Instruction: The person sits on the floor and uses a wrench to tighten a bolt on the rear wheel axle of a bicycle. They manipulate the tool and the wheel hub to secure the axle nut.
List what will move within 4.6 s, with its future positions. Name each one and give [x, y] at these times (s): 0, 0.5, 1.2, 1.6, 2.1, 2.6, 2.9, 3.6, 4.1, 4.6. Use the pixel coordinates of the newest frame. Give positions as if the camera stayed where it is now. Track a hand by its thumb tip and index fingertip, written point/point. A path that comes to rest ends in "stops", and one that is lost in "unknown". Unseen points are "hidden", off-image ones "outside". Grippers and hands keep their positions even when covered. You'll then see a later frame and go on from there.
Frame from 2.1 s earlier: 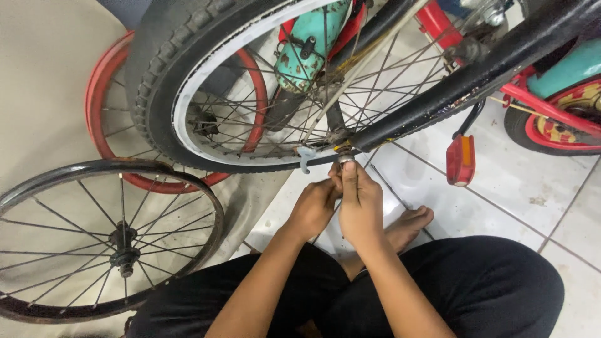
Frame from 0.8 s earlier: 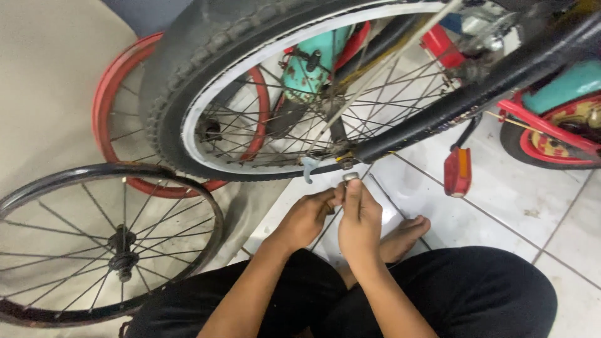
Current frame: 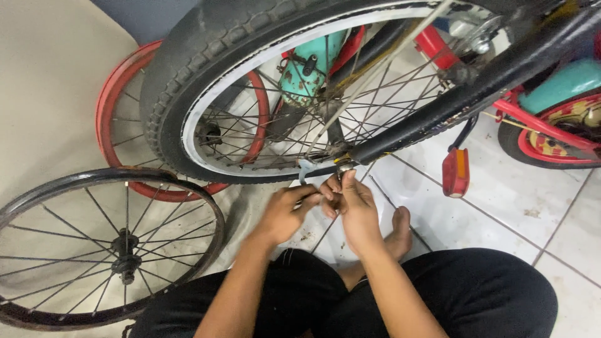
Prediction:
metal socket wrench: [317, 193] [297, 204] [343, 189] [337, 192] [301, 203] [337, 197] [338, 192] [325, 206] [339, 190] [304, 198]
left hand: [319, 194]/[321, 201] [292, 205]/[296, 210] [344, 189]/[343, 199] [335, 192]/[344, 199] [297, 207]/[285, 208] [329, 202]/[332, 213] [335, 197]/[335, 210] [320, 209]/[318, 215] [338, 196]/[339, 204] [303, 203]/[281, 211]
right hand: [353, 168]/[336, 190] [350, 190]/[325, 214] [356, 175]/[344, 202] [353, 169]/[335, 191] [353, 178]/[336, 199] [352, 176]/[331, 198] [352, 168]/[333, 190] [359, 182]/[339, 206] [353, 169]/[334, 192] [353, 176]/[332, 195]

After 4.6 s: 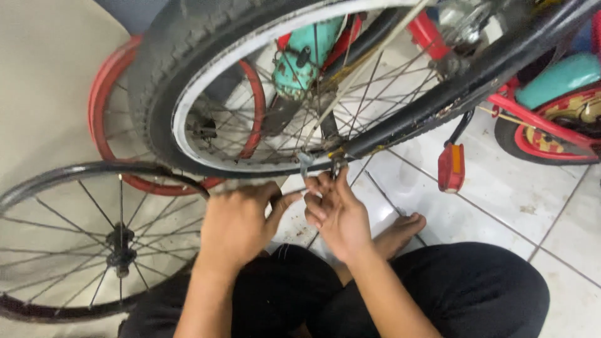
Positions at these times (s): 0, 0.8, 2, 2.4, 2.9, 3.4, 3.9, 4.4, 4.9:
metal socket wrench: [297, 192] [330, 183] [327, 192] [302, 194] [315, 205] [331, 186] [296, 200] [332, 188] [313, 190]
left hand: [295, 197]/[274, 206] [331, 186]/[336, 189] [329, 187]/[336, 194] [298, 191]/[292, 203] [313, 207]/[312, 206] [338, 199]/[339, 196] [293, 209]/[283, 213] [327, 193]/[326, 203] [308, 197]/[309, 205]
right hand: [346, 170]/[325, 189] [344, 163]/[324, 177] [349, 167]/[329, 195] [350, 164]/[330, 188] [350, 182]/[331, 212] [346, 165]/[336, 195] [346, 176]/[327, 203] [346, 170]/[329, 194] [350, 164]/[332, 193]

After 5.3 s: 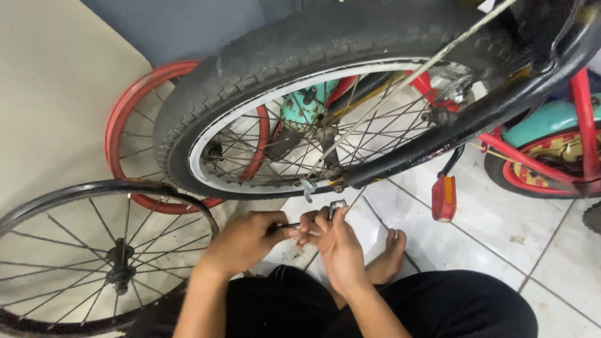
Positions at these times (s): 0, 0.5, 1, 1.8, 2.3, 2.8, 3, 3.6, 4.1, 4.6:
metal socket wrench: [296, 225] [330, 209] [290, 218] [331, 212] [291, 214] [328, 211] [329, 209] [296, 223] [328, 211] [296, 215]
left hand: [297, 232]/[293, 230] [318, 222]/[326, 221] [291, 228]/[275, 229] [329, 224]/[328, 227] [278, 218]/[266, 234] [328, 220]/[330, 220] [331, 214]/[335, 218] [297, 228]/[292, 226] [327, 217]/[324, 219] [293, 222]/[286, 224]
right hand: [345, 207]/[324, 233] [344, 194]/[327, 215] [345, 197]/[326, 221] [344, 196]/[335, 222] [345, 195]/[329, 219] [344, 195]/[332, 224] [344, 191]/[329, 219] [342, 204]/[325, 232] [341, 197]/[326, 210] [343, 192]/[332, 219]

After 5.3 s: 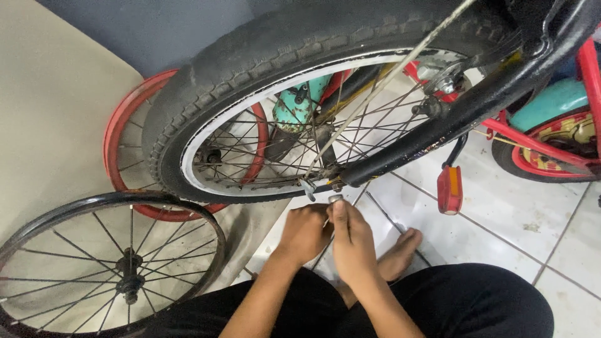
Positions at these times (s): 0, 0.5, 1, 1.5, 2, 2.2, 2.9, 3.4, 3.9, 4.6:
metal socket wrench: [329, 217] [332, 208] [332, 211] [338, 208] [336, 202] [335, 204] [303, 205] [295, 212] [332, 210] [334, 207]
left hand: [325, 226]/[318, 231] [334, 210]/[338, 217] [332, 213]/[335, 220] [349, 220]/[354, 220] [335, 185]/[351, 200] [335, 192]/[340, 212] [310, 203]/[286, 228] [300, 209]/[273, 222] [334, 211]/[332, 227] [337, 199]/[336, 229]
right hand: [341, 203]/[327, 216] [342, 190]/[331, 216] [344, 191]/[332, 215] [342, 185]/[337, 208] [340, 184]/[336, 211] [344, 185]/[335, 213] [350, 183]/[330, 204] [346, 188]/[327, 204] [345, 195]/[329, 216] [346, 186]/[333, 218]

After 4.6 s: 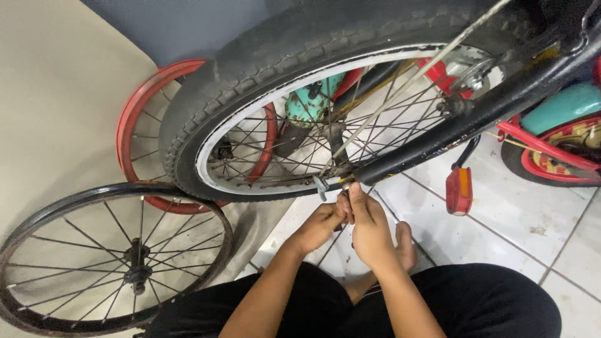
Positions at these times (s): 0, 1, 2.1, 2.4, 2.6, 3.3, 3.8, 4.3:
metal socket wrench: [344, 206] [319, 212] [340, 207] [350, 208] [347, 208] stops
left hand: [346, 197]/[344, 228] [325, 214]/[290, 228] [346, 209]/[344, 224] [352, 213]/[347, 227] [351, 208]/[347, 226] [349, 197]/[346, 222] [352, 196]/[345, 224] [349, 193]/[336, 227]
right hand: [357, 184]/[343, 216] [366, 175]/[399, 165] [358, 187]/[373, 165] [369, 187]/[365, 170] [351, 192]/[361, 168] [346, 187]/[348, 195] [349, 184]/[347, 192] [353, 184]/[348, 195]

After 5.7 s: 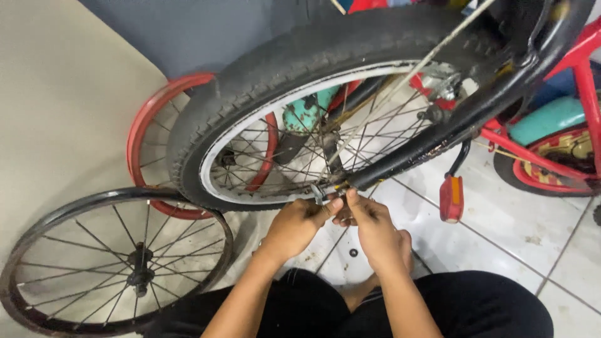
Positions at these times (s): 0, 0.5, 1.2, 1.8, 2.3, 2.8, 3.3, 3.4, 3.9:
left hand: [340, 199]/[323, 232] [339, 198]/[322, 231] [333, 207]/[318, 232] [334, 210]/[326, 239] [338, 200]/[351, 210] [348, 201]/[351, 223] [346, 199]/[339, 230] [345, 198]/[334, 232] [339, 204]/[324, 229]
right hand: [350, 183]/[336, 207] [349, 182]/[330, 202] [345, 195]/[330, 202] [346, 200]/[332, 204] [346, 196]/[342, 195] [348, 187]/[333, 210] [353, 187]/[335, 212] [355, 186]/[335, 209] [353, 185]/[331, 202]

